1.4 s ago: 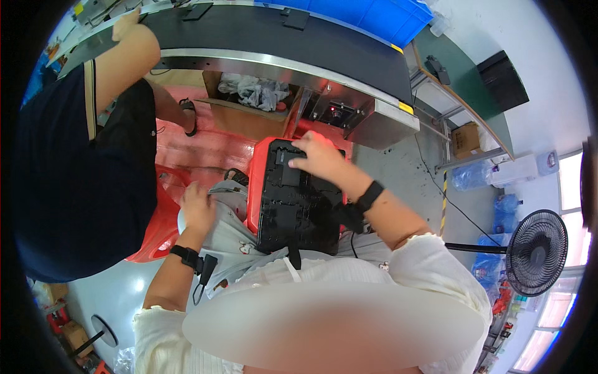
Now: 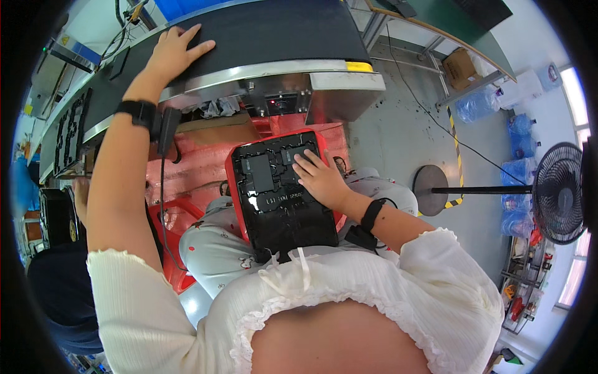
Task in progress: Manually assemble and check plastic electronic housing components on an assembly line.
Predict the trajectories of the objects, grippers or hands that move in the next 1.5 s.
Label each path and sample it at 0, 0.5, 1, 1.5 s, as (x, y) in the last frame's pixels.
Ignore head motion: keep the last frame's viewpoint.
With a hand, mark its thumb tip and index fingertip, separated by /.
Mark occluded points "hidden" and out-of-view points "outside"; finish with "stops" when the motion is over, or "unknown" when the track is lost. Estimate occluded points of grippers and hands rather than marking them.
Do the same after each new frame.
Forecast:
black plastic housing: (181, 36) (265, 228) (268, 223) (267, 219)
black plastic housing: (119, 64) (119, 64) (119, 64) (218, 20)
left hand: (206, 49)/(200, 26) (276, 250)/(276, 218) (278, 253)/(278, 231) (275, 243)/(278, 224)
right hand: (301, 184)/(298, 165) (300, 191)/(298, 166) (190, 44)/(190, 29) (226, 23)/(235, 1)

